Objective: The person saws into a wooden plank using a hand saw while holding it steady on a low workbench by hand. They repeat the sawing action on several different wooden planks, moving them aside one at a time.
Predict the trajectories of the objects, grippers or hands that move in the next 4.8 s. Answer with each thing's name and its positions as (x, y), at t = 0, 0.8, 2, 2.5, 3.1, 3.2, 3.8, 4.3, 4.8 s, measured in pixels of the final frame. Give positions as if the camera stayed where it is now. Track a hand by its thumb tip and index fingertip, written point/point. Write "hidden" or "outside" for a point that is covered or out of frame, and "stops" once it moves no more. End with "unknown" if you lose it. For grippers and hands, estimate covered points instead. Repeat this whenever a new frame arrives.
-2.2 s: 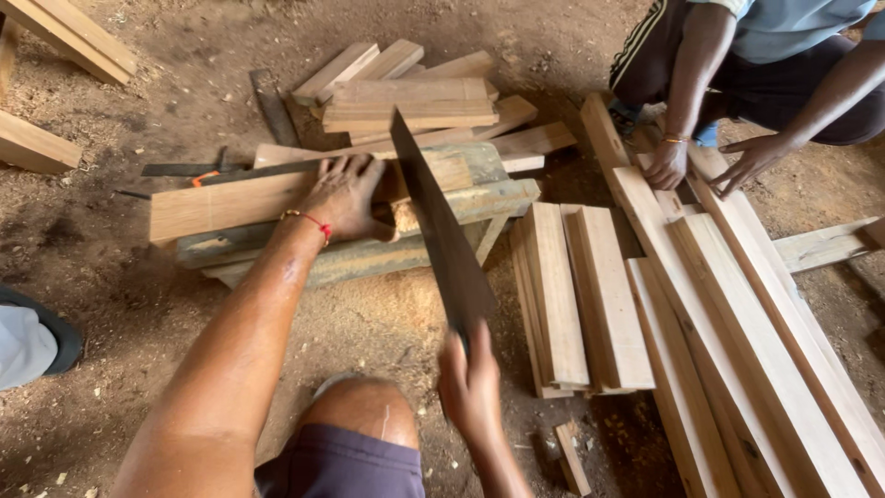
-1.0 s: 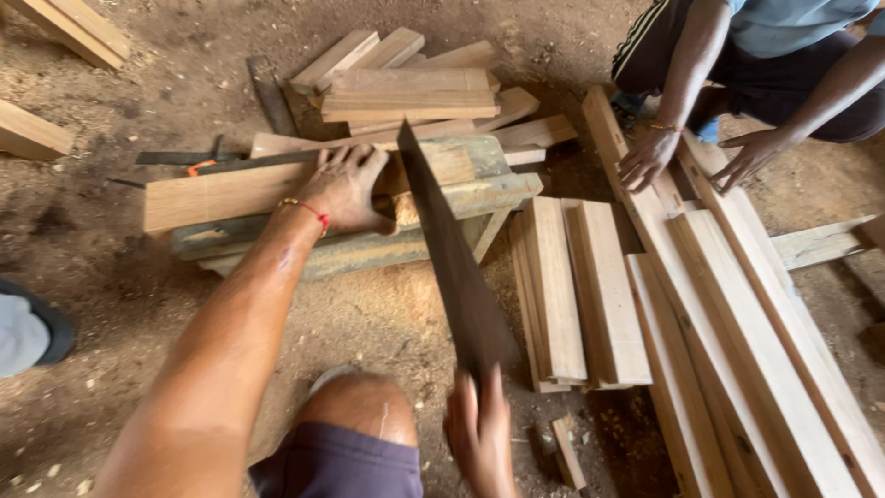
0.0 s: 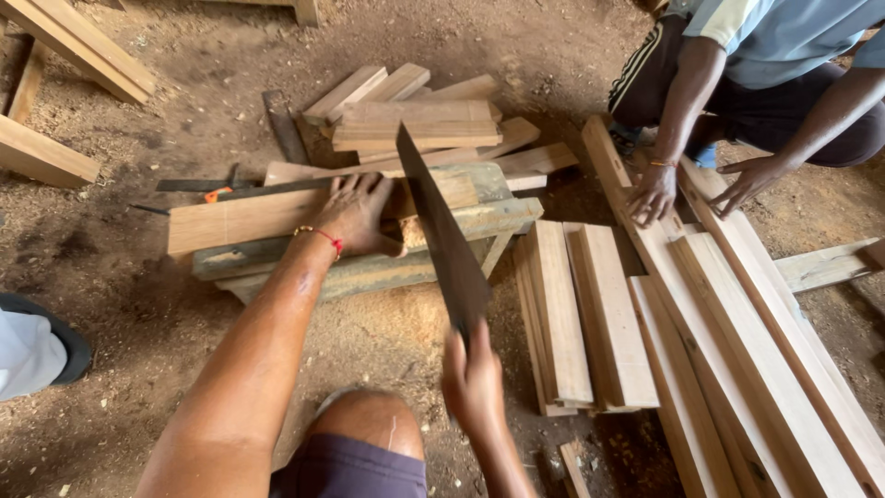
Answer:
hand saw with teal handle: (449, 249) (443, 216) (447, 240) (483, 351) (474, 309) (493, 366) (468, 311) (531, 381) (523, 372)
left hand: (405, 260)/(389, 176) (408, 263)/(394, 184) (408, 264)/(391, 179) (407, 264)/(402, 188) (408, 264)/(398, 182) (410, 265)/(400, 186) (404, 260)/(395, 182) (411, 210)/(400, 177) (423, 214)/(395, 162)
right hand: (457, 337)/(463, 321) (452, 304)/(462, 293) (456, 318)/(463, 307) (488, 460)/(496, 423) (479, 403)/(473, 412) (488, 470)/(500, 461) (470, 408)/(463, 417) (533, 484)/(538, 464) (509, 472)/(504, 449)

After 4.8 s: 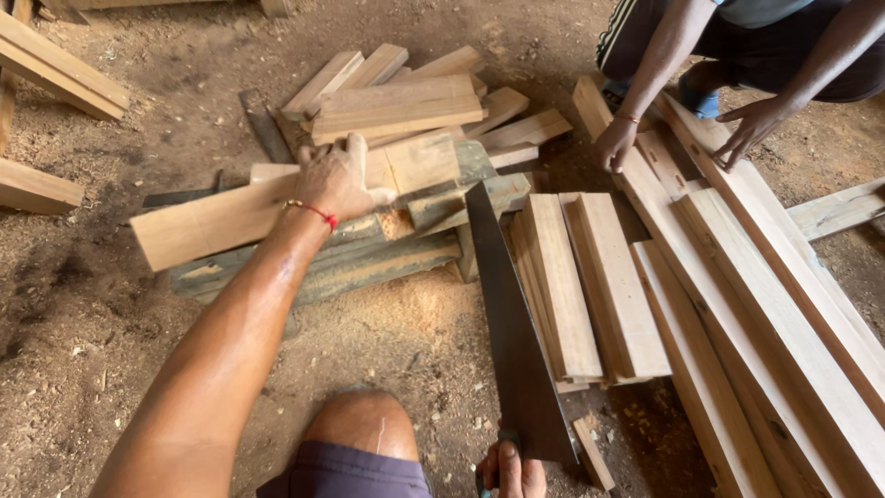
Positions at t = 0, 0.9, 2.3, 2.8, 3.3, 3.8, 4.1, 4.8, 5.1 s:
hand saw with teal handle: (516, 346) (519, 343) (462, 317) (453, 293) (412, 203) (441, 261) (437, 257) (524, 353) (525, 345)
left hand: (392, 197)/(357, 148) (384, 167)/(373, 174) (391, 250)/(356, 158) (384, 250)/(356, 160) (386, 248)/(358, 162) (386, 247)/(357, 161) (386, 245)/(357, 160) (383, 192)/(360, 147) (386, 184)/(363, 145)
right hand: (510, 445)/(504, 423) (516, 429)/(502, 418) (477, 411)/(474, 401) (472, 385)/(464, 400) (434, 286)/(439, 279) (463, 349)/(462, 354) (452, 343)/(446, 351) (526, 452)/(537, 425) (519, 433)/(508, 416)

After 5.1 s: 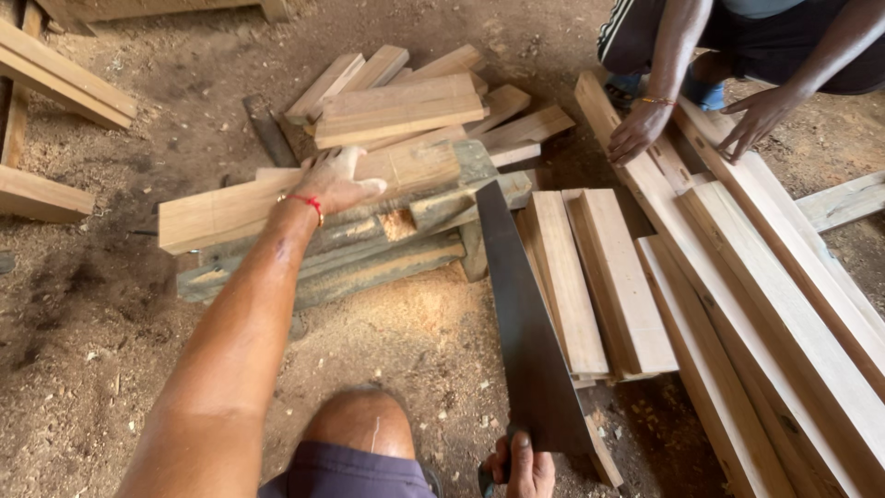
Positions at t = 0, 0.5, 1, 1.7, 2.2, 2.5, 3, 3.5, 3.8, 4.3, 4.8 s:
hand saw with teal handle: (528, 346) (520, 338) (522, 337) (527, 345) (473, 321) (459, 307) (448, 278) (413, 210) (465, 322) (458, 300) (533, 349)
short wooden plank: (310, 195) (301, 222) (301, 223) (296, 200) (307, 210) (303, 212) (298, 213) (298, 214) (298, 216) (297, 210) (304, 207)
left hand: (385, 189)/(361, 151) (389, 213)/(363, 196) (404, 204)/(369, 198) (371, 178)/(358, 173) (396, 242)/(357, 163) (390, 254)/(355, 166) (385, 255)/(351, 165) (380, 253)/(353, 168) (385, 256)/(354, 166) (385, 250)/(355, 164) (383, 198)/(356, 158)
right hand: (524, 434)/(513, 417) (521, 424)/(505, 411) (521, 421)/(504, 414) (532, 441)/(523, 419) (494, 416)/(485, 409) (476, 404)/(475, 407) (468, 366)/(456, 387) (438, 290)/(446, 281) (479, 410)/(471, 421) (479, 397)/(469, 415) (542, 445)/(537, 431)

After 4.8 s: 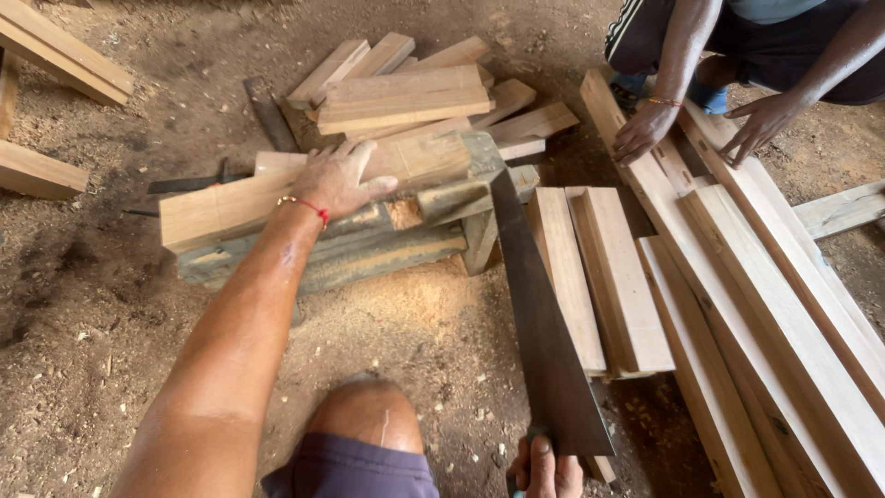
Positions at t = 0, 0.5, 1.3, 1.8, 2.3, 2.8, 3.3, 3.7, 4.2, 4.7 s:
hand saw with teal handle: (539, 343) (537, 342) (529, 327) (529, 332) (516, 376) (466, 355) (535, 388) (529, 369) (503, 405) (477, 423)
short wooden plank: (314, 190) (309, 186) (315, 184) (283, 194) (282, 186) (290, 181) (358, 146) (411, 107) stops
left hand: (395, 184)/(368, 141) (387, 161)/(370, 138) (401, 191)/(372, 133) (389, 200)/(367, 161) (308, 244)/(281, 196) (257, 214)/(240, 188) (351, 168)/(337, 139) (458, 134)/(421, 98) (458, 174)/(426, 148) (563, 223)/(533, 183)
right hand: (544, 439)/(540, 424) (527, 421)/(516, 413) (522, 407)/(506, 402) (528, 416)/(503, 414) (506, 433)/(505, 444) (527, 463)/(531, 439) (563, 443)/(562, 424) (563, 438)/(568, 417) (534, 472)/(542, 439) (512, 492)/(522, 454)

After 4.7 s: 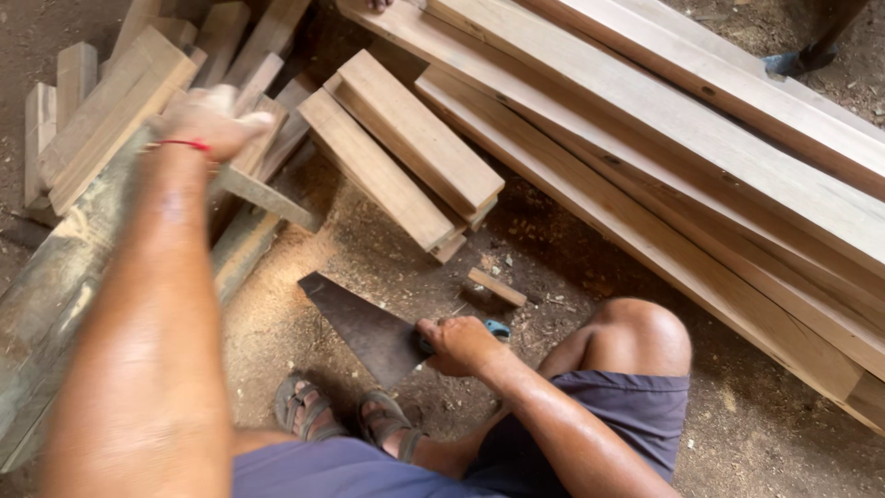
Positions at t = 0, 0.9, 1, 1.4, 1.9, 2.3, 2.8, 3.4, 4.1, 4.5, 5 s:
hand saw with teal handle: (371, 332) (377, 287) (371, 286) (424, 308) (396, 308) (382, 302) (387, 304) (377, 330) (365, 328) stops
short wooden plank: (419, 130) (428, 104) (428, 106) (412, 113) (68, 232) (15, 236) (47, 249) (38, 280) (33, 251) (9, 288) (18, 265)
left hand: (270, 118)/(225, 96) (488, 179)/(431, 140) (476, 182)/(419, 141) (396, 144)/(369, 120) (41, 345)/outside outside (64, 262)/outside (168, 261)/(89, 195) (155, 262)/(70, 193) (150, 262)/(64, 190) (144, 264)/(61, 194)
right hand: (431, 362)/(427, 328) (443, 324)/(446, 315) (441, 320)/(442, 307) (477, 334)/(470, 307) (454, 328)/(446, 303) (443, 326)/(436, 297) (447, 327)/(440, 296) (438, 365)/(432, 328) (426, 365)/(421, 327) stops

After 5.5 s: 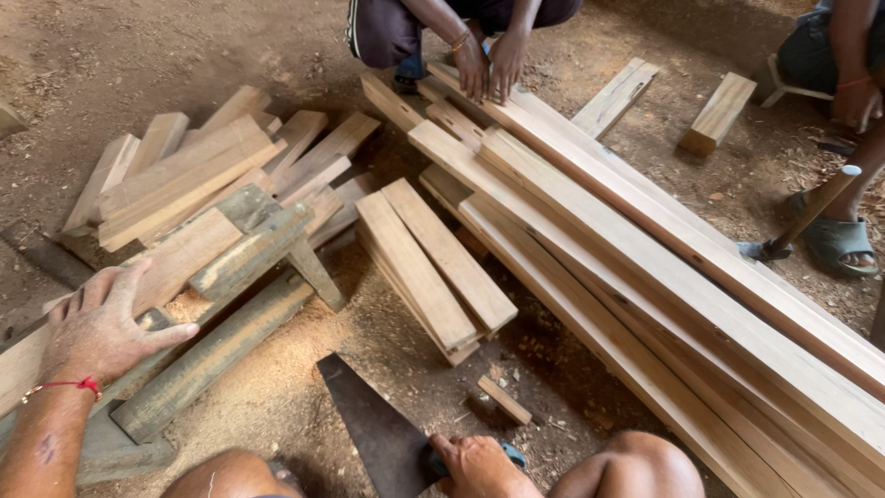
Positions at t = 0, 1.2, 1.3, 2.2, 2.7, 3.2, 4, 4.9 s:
hand saw with teal handle: (379, 434) (382, 434) (384, 435) (383, 432) (383, 433) (384, 432) (403, 395) (370, 303)
short wooden plank: (94, 315) (102, 308) (101, 309) (98, 313) (100, 311) (101, 311) (68, 330) (81, 338)
left hand: (195, 336)/(142, 264) (167, 298)/(127, 264) (164, 299)/(124, 268) (163, 299)/(116, 281) (167, 294)/(120, 268) (169, 296)/(116, 275) (146, 272)/(125, 254) (195, 281)/(140, 257)
right hand: (443, 483)/(437, 441) (443, 488)/(438, 441) (444, 487)/(437, 442) (445, 484)/(439, 440) (445, 487)/(440, 443) (448, 484)/(442, 440) (447, 431)/(450, 410) (395, 434)/(405, 396)

